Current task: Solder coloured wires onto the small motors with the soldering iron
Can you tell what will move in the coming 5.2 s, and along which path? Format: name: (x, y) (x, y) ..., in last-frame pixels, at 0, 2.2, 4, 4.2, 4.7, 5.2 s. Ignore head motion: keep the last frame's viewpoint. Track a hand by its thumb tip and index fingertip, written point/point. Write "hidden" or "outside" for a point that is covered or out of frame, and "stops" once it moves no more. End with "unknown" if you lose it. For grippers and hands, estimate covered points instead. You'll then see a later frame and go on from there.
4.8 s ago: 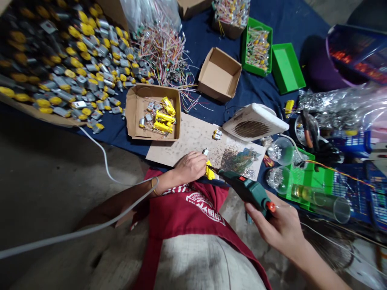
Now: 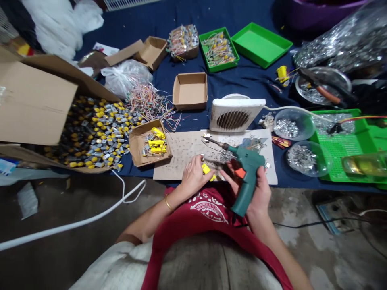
green soldering gun: (248, 165) (359, 156) (276, 170) (264, 166) (271, 168) (262, 176)
yellow plastic part with wired motor: (207, 170) (215, 60) stops
yellow plastic part with wired motor: (157, 143) hidden (186, 156) (185, 163) (192, 167) hidden
left hand: (211, 170)/(204, 157) (207, 27)/(206, 26) (188, 152)/(185, 156) (182, 171)/(180, 170) (196, 149)/(199, 147) (199, 166)/(200, 166)
right hand: (260, 164)/(245, 158) (372, 158)/(345, 147) (295, 170)/(268, 166) (280, 167)/(258, 165) (285, 169)/(264, 167) (269, 178)/(267, 193)

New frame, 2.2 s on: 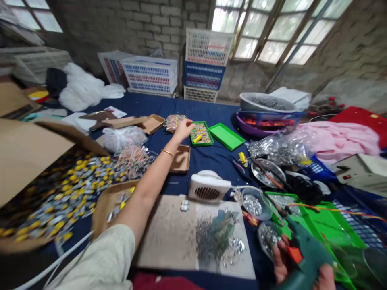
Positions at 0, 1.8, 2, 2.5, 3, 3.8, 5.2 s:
green soldering gun: (307, 254) (250, 264) (238, 257) (245, 260) (238, 269) (224, 277) (228, 286)
yellow plastic part with wired motor: hidden (160, 231) (157, 241) (164, 245) hidden hidden hidden
left hand: (194, 127)/(194, 126) (163, 225)/(159, 229) (151, 253)/(149, 250) (173, 219)/(177, 216) (173, 245)/(174, 244) (175, 242)/(175, 249) (172, 241)/(172, 247)
right hand: (314, 259)/(296, 240) (264, 267)/(243, 254) (250, 263)/(233, 252) (256, 265)/(239, 255) (244, 275)/outside (229, 280)/outside (230, 286)/outside

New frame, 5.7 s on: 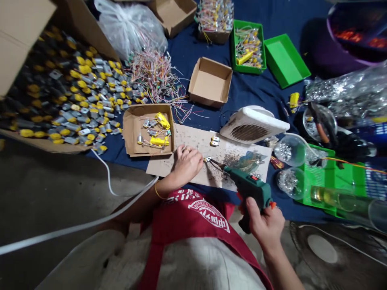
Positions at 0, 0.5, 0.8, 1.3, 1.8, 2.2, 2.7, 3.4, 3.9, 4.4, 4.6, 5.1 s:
green soldering gun: (249, 187) (247, 185) (249, 184) (246, 183) (245, 182) (245, 182) (248, 184) (257, 190) (270, 196) (282, 202) (289, 205) (300, 211)
yellow plastic part with wired motor: hidden hidden hidden hidden hidden hidden hidden hidden (187, 164) (191, 159) (193, 156) (195, 153)
left hand: (201, 160)/(201, 163) (202, 159)/(203, 162) (202, 158)/(203, 162) (202, 159)/(202, 162) (202, 159)/(203, 162) (202, 159)/(203, 162) (202, 159)/(203, 162) (202, 159)/(202, 161) (186, 173)/(184, 158) (197, 167)/(198, 148) (200, 166)/(202, 146) (201, 164)/(197, 144)
right hand: (246, 197)/(250, 218) (243, 194)/(251, 214) (246, 193)/(255, 215) (242, 192)/(247, 209) (241, 192)/(247, 208) (238, 192)/(245, 205) (244, 194)/(254, 215) (251, 199)/(260, 225) unknown

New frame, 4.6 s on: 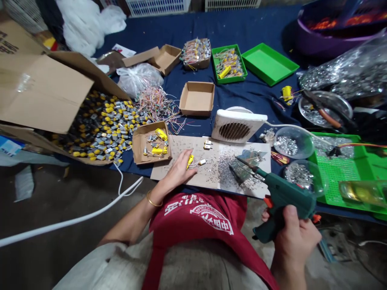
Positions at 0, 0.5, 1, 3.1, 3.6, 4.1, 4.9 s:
green soldering gun: (286, 198) (300, 204) (302, 202) hidden hidden (297, 188) (292, 187)
yellow plastic part with wired motor: (190, 161) (193, 159) (195, 161) (221, 62) (219, 67) stops
left hand: (195, 169)/(194, 150) (197, 167)/(191, 149) (193, 164)/(198, 151) (230, 40)/(229, 47) (232, 24)/(226, 25) (150, 140)/(149, 140) (156, 140)/(153, 135)
right hand: (284, 203)/(278, 207) (296, 205)/(291, 209) (301, 203)/(296, 206) unknown

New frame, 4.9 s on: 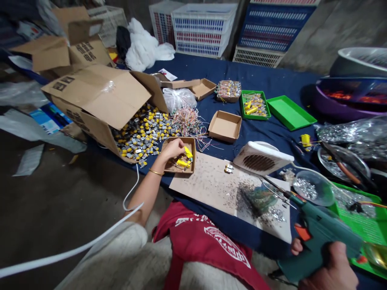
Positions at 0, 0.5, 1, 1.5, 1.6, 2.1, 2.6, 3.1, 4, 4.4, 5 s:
green soldering gun: (323, 232) (318, 225) (325, 232) (325, 225) (323, 223) (324, 226) (318, 218) (312, 214) (309, 211) (312, 213) (328, 228)
yellow plastic part with wired motor: (187, 151) (179, 140) (184, 133) (189, 130) (192, 130) (187, 137) (183, 140) (181, 143) (177, 149) stops
yellow plastic part with wired motor: (183, 164) (183, 164) (183, 164) (183, 164) (183, 164) (183, 164) (183, 164) (183, 164) (184, 160) (193, 155) (233, 188)
left hand: (183, 152)/(183, 148) (180, 143)/(178, 136) (185, 136)/(182, 130) (188, 131)/(184, 127) (190, 130)/(186, 126) (188, 137)/(184, 133) (181, 140)/(177, 137) (182, 150)/(184, 149) (187, 151)/(185, 148) (188, 137)/(184, 139) (222, 170)/(217, 169)
right hand: (324, 236)/(315, 228) (314, 227)/(316, 230) (323, 233)/(321, 228) (324, 229)/(320, 217) (322, 227)/(319, 217) (327, 229)/(324, 219) (322, 220)/(315, 213) (318, 217)/(310, 205) (313, 215)/(308, 209) (322, 220)/(312, 207) (347, 237)/(321, 222)

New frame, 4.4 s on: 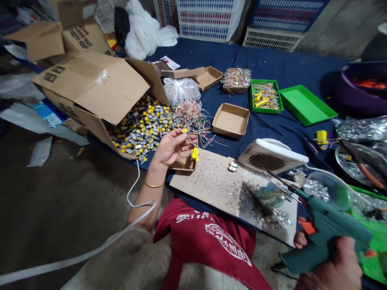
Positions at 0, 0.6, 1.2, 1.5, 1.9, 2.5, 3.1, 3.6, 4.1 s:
green soldering gun: (328, 226) (345, 244) (332, 234) (335, 240) (324, 239) (315, 231) (316, 231) (309, 230) (283, 224)
yellow plastic part with wired motor: (195, 154) (237, 189) (232, 199) (230, 200) (220, 199) stops
left hand: (190, 134)/(186, 136) (226, 170)/(221, 168) (219, 174)/(222, 171) (228, 201)/(228, 198) (213, 183)/(214, 182) (222, 171)/(217, 168) (221, 178)/(217, 179) (220, 183)/(220, 185) (224, 185)/(225, 185)
right hand: (341, 236)/(328, 217) (371, 259)/(336, 234) (356, 244)/(321, 229) (360, 250)/(325, 234) (345, 249)/(314, 235) (330, 237)/(305, 228) (336, 239)/(307, 227) (322, 238)/(297, 235) (289, 233)/(273, 243)

